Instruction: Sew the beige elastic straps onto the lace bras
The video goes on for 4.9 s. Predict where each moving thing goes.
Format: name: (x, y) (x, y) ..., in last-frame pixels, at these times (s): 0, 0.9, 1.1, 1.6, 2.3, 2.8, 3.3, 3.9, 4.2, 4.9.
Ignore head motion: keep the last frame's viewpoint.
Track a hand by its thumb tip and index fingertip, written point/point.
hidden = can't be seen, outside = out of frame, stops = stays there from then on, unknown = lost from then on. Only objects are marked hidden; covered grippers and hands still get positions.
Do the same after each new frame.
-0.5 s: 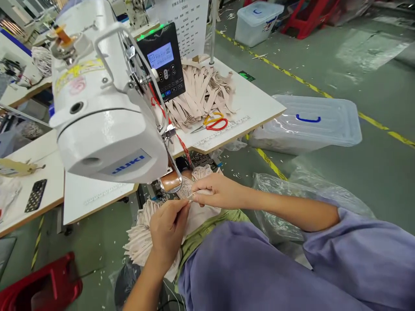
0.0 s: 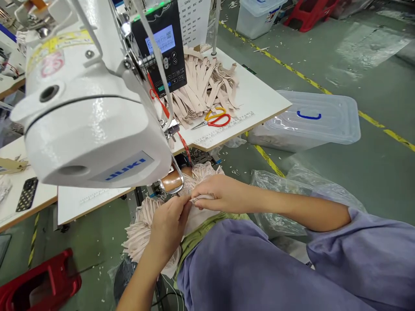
beige lace bra: (198, 207) (186, 201) (183, 199) (192, 197) (198, 193) (194, 192) (189, 190) (181, 251) (172, 238) (193, 232)
beige elastic strap: (200, 198) (185, 187) (184, 180) hidden hidden hidden hidden (156, 219) (155, 220) (174, 218)
left hand: (226, 200)/(230, 197) (202, 194)/(208, 184) (197, 194)/(209, 184) (205, 194)/(211, 181) (205, 193)/(209, 185) (207, 193)/(208, 181) (205, 197)/(200, 189) (195, 217)/(205, 216) (192, 216)/(192, 217) (207, 208)/(214, 206)
right hand: (236, 201)/(233, 204) (215, 181)/(214, 179) (218, 180)/(211, 179) (223, 179)/(213, 171) (215, 168)/(203, 165) (219, 169)/(207, 160) (221, 171)/(217, 161) (210, 239)/(209, 227) (200, 204)/(201, 205) (212, 206)/(210, 202)

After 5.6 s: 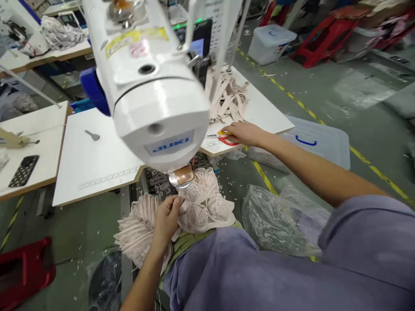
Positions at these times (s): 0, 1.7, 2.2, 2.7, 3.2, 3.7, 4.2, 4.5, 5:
red and yellow scissors: (226, 137) (227, 183) (230, 117) stops
beige lace bra: (202, 207) (207, 196) (214, 195) (224, 194) (205, 179) (205, 177) (206, 177) (206, 176) (201, 175)
beige elastic strap: (182, 202) (176, 185) (190, 173) (208, 159) hidden hidden hidden hidden hidden
left hand: (220, 196)/(224, 201) (211, 197)/(210, 195) unknown
right hand: (268, 137)/(263, 131) (259, 189)/(253, 182) (259, 152)/(257, 148) (245, 180)/(244, 184) (227, 155)/(229, 156) (223, 152)/(221, 152) (223, 152)/(219, 151) (222, 152)/(219, 151) (223, 153)/(223, 153)

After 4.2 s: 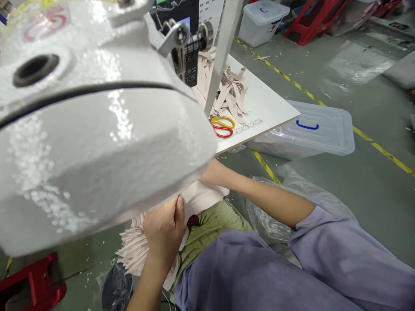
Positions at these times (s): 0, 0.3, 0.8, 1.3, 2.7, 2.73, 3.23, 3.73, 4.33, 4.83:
beige lace bra: (201, 197) (202, 196) (196, 195) (199, 188) (211, 224) (208, 227) (197, 245) (211, 241) (201, 227) (202, 225)
beige elastic strap: hidden hidden hidden hidden (195, 97) (195, 97) (196, 204) (196, 199) hidden hidden
left hand: (218, 198)/(219, 190) (217, 199)/(217, 192) (213, 203)/(213, 195) (217, 201)/(218, 193) (233, 212)/(232, 215) (233, 212)/(232, 215) (229, 219)/(231, 226) (234, 225)/(230, 215) (219, 204)/(222, 192) (220, 199)/(223, 189)
right hand: (219, 165)/(214, 163) (217, 164)/(214, 162) (219, 165)/(219, 164) (254, 176)/(246, 173) (246, 105)/(253, 112) (248, 111)/(254, 119) (242, 222)/(235, 222) (235, 205)/(231, 208) (217, 165)/(219, 165) (217, 165)/(217, 166)

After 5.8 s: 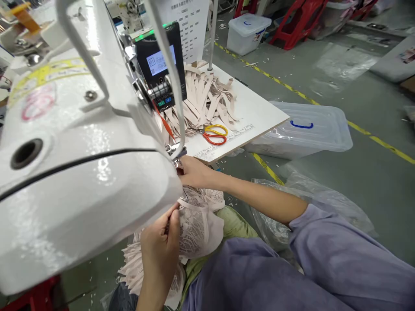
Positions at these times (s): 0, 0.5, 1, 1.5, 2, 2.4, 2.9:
beige lace bra: (200, 225) (200, 219) (200, 216) (203, 212) (204, 213) (205, 209) (194, 218)
left hand: (216, 209)/(219, 201) (214, 216)/(218, 207) (217, 218)/(220, 207) (239, 217)/(222, 198) (232, 214)/(220, 195) (230, 216)/(218, 199) (206, 209)/(206, 202)
right hand: (210, 179)/(211, 176) (210, 178)/(208, 175) (211, 176)/(211, 175) (214, 177)/(214, 177) (216, 173)/(213, 173) (214, 173)/(213, 173) (228, 191)/(230, 184)

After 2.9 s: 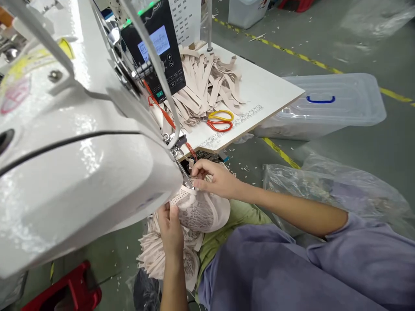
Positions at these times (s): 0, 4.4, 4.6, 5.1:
beige lace bra: (201, 210) (189, 237) (171, 247) (188, 235)
beige elastic strap: (192, 168) (205, 233) (210, 197) (196, 229)
right hand: (232, 182)/(234, 175) (254, 224)/(248, 218) (273, 174)/(277, 172) (237, 220)/(239, 221)

